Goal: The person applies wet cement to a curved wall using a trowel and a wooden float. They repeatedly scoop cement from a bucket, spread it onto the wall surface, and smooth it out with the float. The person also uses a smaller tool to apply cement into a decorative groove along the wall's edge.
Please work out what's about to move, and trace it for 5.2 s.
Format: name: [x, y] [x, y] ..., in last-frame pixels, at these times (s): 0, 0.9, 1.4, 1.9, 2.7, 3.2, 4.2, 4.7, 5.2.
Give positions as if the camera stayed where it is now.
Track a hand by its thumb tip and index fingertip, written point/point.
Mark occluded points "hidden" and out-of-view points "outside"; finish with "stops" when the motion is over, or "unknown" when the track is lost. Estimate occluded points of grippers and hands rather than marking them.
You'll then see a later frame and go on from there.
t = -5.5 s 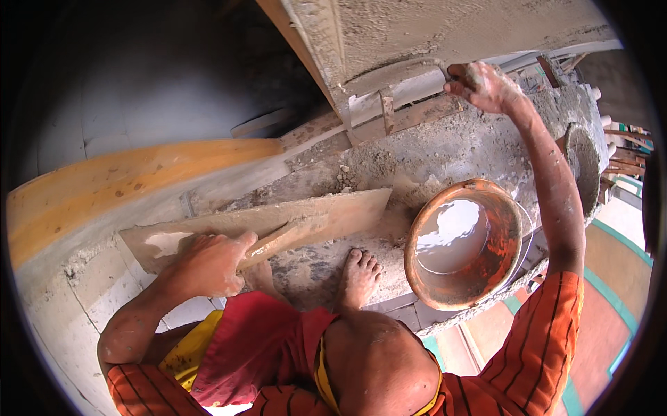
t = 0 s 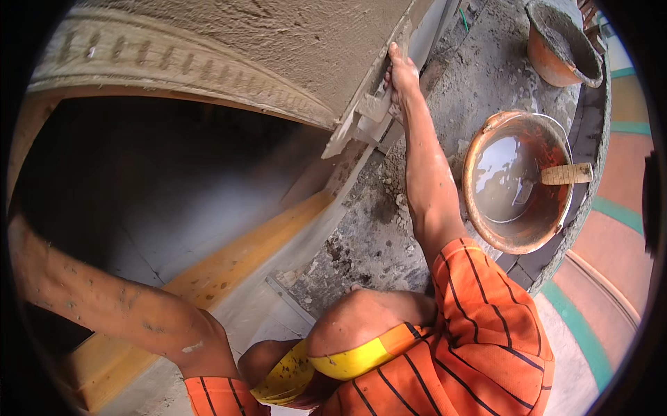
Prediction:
long wooden plastering float: [375, 78] [370, 82] [407, 21] outside hidden hidden [545, 27] [520, 123] [538, 118]
metal trowel with wooden handle: [558, 176] [558, 176] [558, 176] [558, 176] [558, 176] [558, 176] [546, 153] [521, 131] [523, 140]
orange bucket of water: [518, 182] [518, 182] [518, 182] [518, 182] [518, 182] [518, 182] [501, 164] [469, 150] [481, 156]
right hand: [385, 52]/[392, 61] [361, 62]/[381, 47] outside outside outside unknown

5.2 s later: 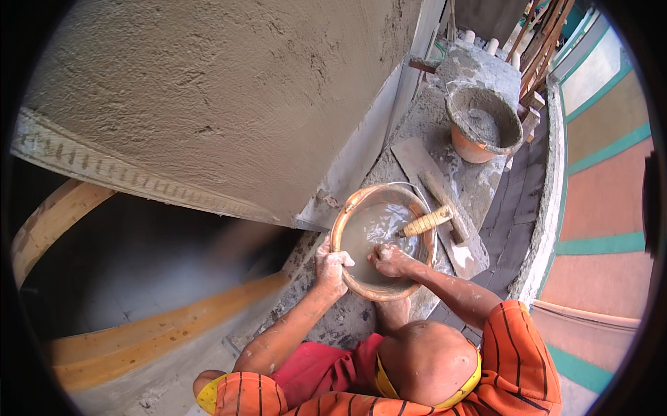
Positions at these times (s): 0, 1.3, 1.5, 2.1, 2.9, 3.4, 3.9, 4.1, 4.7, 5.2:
long wooden plastering float: [440, 203] [393, 56] [354, 26] [337, 41] [283, 24] [253, 49] [355, 74] [289, 106] [338, 79] [290, 35]
metal trowel with wooden handle: [419, 225] [373, 282] stops
orange bucket of water: [384, 241] [334, 287] [332, 290] [333, 282] stops
left hand: [348, 258]/[347, 230] [283, 297]/[294, 270] [289, 296]/[293, 272] [140, 241]/[139, 205] unknown
right hand: [373, 255]/[375, 255] [405, 50]/[406, 54] outside outside [298, 51]/[322, 36] [271, 0]/[259, 18] [388, 19]/[375, 31] [307, 98]/[304, 111] [368, 44]/[349, 58] outside

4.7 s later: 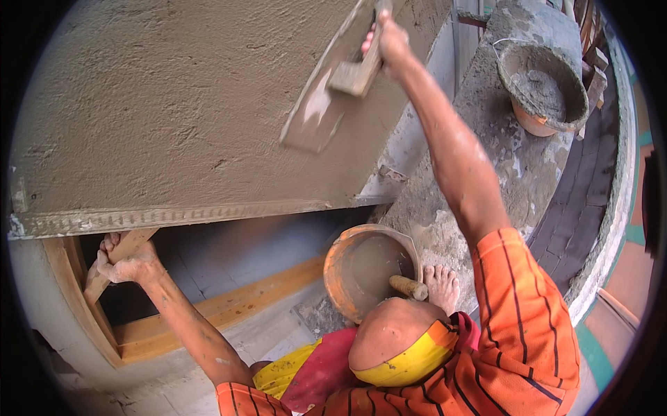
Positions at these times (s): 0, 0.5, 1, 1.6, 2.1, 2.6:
long wooden plastering float: [349, 68] [243, 69] [287, 181] [220, 85] [285, 23] outside
right hand: [378, 18]/[364, 38] outside [306, 156]/[293, 168] [211, 38]/[216, 51] outside/[303, 1] outside

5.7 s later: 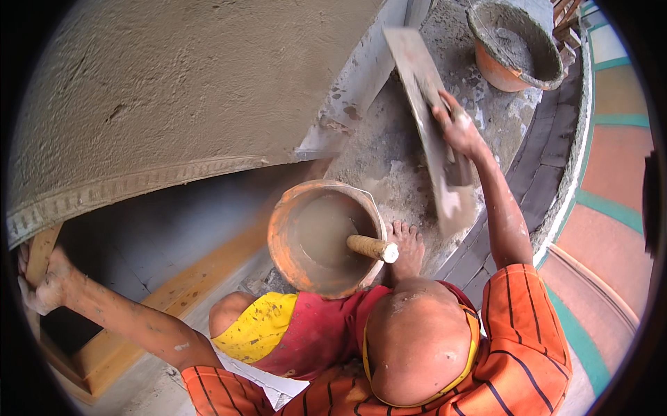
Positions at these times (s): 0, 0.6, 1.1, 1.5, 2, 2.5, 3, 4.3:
long wooden plastering float: [432, 130] [217, 203] [318, 57] [270, 122] [282, 104] [290, 104] [299, 17] [340, 32]
right hand: [435, 108]/[441, 93] [268, 163]/[261, 165] [360, 32]/[353, 37] [303, 91]/[299, 96] [314, 74]/[324, 81] [317, 77]/[323, 81] [303, 5]/outside [328, 36]/[334, 39]

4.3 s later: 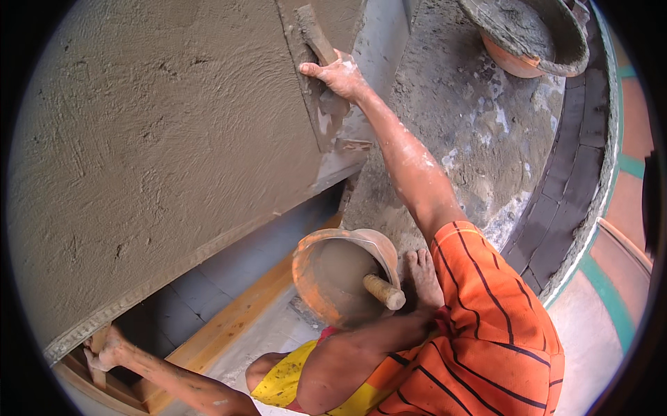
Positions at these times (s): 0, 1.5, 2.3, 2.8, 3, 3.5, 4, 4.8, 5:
long wooden plastering float: [318, 57] [273, 2] [188, 64] [47, 191] [80, 195] hidden [283, 64] [588, 181] [601, 183]
left hand: [85, 347]/[85, 342] [91, 347]/[92, 341] [96, 352]/[89, 335] [90, 332]/[93, 326] [96, 346]/[101, 340] [94, 336]/[100, 332] [100, 311]/[93, 288] [319, 275]/[322, 247] [318, 274]/[317, 243]
right hand: [301, 72]/[317, 63] [267, 32]/[287, 7] [213, 110]/[218, 57] unknown

